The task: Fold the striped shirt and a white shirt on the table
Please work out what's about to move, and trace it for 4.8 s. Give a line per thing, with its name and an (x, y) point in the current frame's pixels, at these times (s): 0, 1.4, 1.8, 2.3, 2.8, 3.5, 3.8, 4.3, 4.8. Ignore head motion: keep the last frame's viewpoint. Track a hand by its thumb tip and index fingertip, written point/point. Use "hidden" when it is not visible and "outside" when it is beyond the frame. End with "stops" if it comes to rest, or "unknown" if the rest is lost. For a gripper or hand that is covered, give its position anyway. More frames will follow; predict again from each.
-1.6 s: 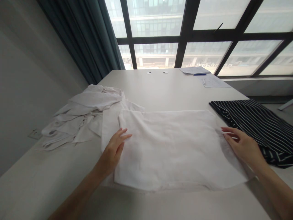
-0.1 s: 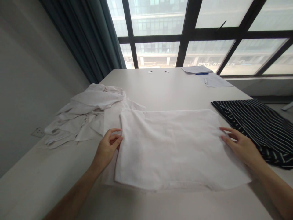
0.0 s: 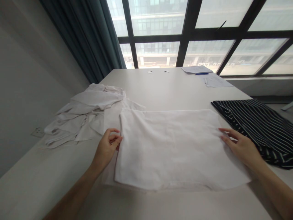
left hand: (124, 136)/(119, 133) (126, 117)/(127, 115) (123, 114)/(121, 119) (125, 120)/(119, 116) (147, 132)/(150, 123) (149, 123)/(147, 113) (163, 127)/(162, 116) (142, 122)/(141, 113) (133, 118)/(131, 111)
right hand: (221, 135)/(220, 130) (215, 120)/(213, 115) (215, 120)/(214, 116) (215, 120)/(213, 116) (201, 129)/(196, 120) (186, 127)/(182, 118) (173, 126)/(169, 117) (194, 119)/(194, 111) (205, 117)/(206, 112)

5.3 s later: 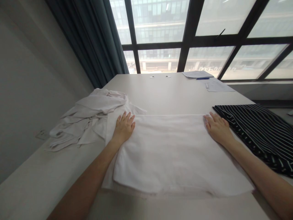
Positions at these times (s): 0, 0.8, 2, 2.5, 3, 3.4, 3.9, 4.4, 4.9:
left hand: (134, 122)/(134, 116) (161, 192)/(170, 172) (163, 193)/(171, 177) (163, 193)/(171, 177) (158, 193)/(168, 171) (159, 193)/(168, 172) (158, 190)/(167, 173) (159, 198)/(171, 180) (155, 199)/(172, 192)
right hand: (207, 122)/(205, 116) (190, 191)/(174, 174) (189, 190)/(187, 184) (191, 190)/(187, 184) (192, 188)/(192, 191) (194, 191)/(196, 193) (188, 183)/(176, 171) (188, 181)/(175, 167) (190, 192)/(177, 164)

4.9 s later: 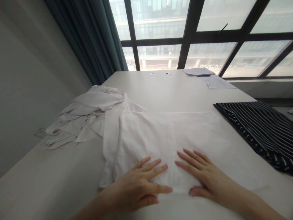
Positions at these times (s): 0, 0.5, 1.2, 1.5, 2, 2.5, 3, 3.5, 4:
white shirt: (177, 150) (177, 150) (178, 150) (178, 150) (178, 151) (177, 151) (176, 151) (177, 150) (196, 149)
crumpled white shirt: (113, 124) (113, 124) (113, 124) (113, 124) (113, 124) (113, 124) (113, 124) (113, 124) (118, 129)
left hand: (154, 199)/(172, 192) (154, 198)/(164, 196) (151, 183)/(162, 178) (150, 179)/(160, 161) (145, 178)/(149, 150) (149, 140)/(147, 126) (132, 123)/(131, 115) (161, 131)/(161, 119) (144, 131)/(145, 120)
right hand: (191, 192)/(177, 163) (192, 192)/(177, 164) (191, 176)/(178, 166) (190, 171)/(179, 159) (195, 156)/(191, 140) (196, 156)/(191, 141) (214, 142)/(214, 130) (220, 131)/(221, 130) (235, 128)/(242, 132)

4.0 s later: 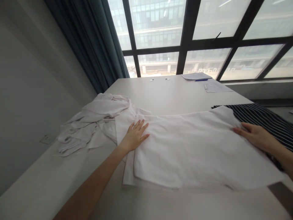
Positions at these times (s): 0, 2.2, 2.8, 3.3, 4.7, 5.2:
white shirt: (197, 150) (199, 148) (183, 148) stops
crumpled white shirt: (126, 131) (129, 140) stops
left hand: (148, 134)/(148, 124) (154, 156)/(161, 146) (152, 150)/(159, 143) (154, 136)/(155, 127) (154, 142)/(160, 137) (154, 146)/(161, 139)
right hand: (232, 128)/(239, 133) (203, 114)/(197, 115) (161, 146)/(157, 135) (168, 166)/(160, 148) (173, 184)/(174, 187) (182, 190)/(178, 190)

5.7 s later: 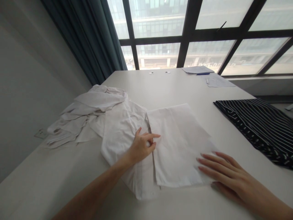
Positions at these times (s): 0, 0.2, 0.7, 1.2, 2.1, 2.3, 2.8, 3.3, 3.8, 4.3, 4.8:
white shirt: (181, 144) (182, 144) (182, 144) (182, 144) (184, 147) (186, 149) (193, 147) (194, 146) (189, 145) (183, 146) (182, 145)
crumpled white shirt: (124, 136) (124, 136) (124, 136) (124, 136) (124, 136) (124, 136) (124, 136) (123, 140) (120, 144) (112, 140) (112, 136)
left hand: (153, 144)/(160, 137) (155, 145)/(160, 137) (157, 147)/(161, 139) (154, 146)/(160, 139) (158, 143)/(160, 128) (145, 134)/(149, 120) (148, 134)/(151, 123) (150, 152)/(156, 133) (131, 166)/(137, 167) (125, 147)/(122, 152) (155, 180)/(164, 150)
right hand: (212, 182)/(198, 169) (217, 182)/(204, 166) (238, 173)/(221, 162) (232, 181)/(217, 171) (196, 161)/(185, 144) (203, 166)/(188, 150) (204, 135)/(204, 120) (198, 129)/(194, 118) (188, 127)/(181, 117) (176, 132)/(168, 120) (182, 180)/(168, 156)

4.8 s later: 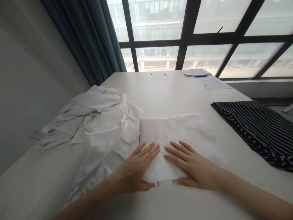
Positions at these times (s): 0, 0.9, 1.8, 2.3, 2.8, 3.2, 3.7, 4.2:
white shirt: (179, 147) (177, 137) stops
left hand: (151, 182)/(160, 152) (142, 160)/(154, 152) (144, 154)/(151, 151) (147, 162)/(154, 154) (148, 166)/(161, 166) (150, 167)/(161, 165) (153, 171)/(159, 171) (150, 169)/(157, 172)
right hand: (179, 183)/(164, 157) (192, 162)/(181, 153) (198, 162)/(186, 152) (201, 151)/(190, 146) (203, 154)/(193, 149) (205, 154)/(200, 156) (194, 160)/(189, 162) (194, 165)/(197, 170)

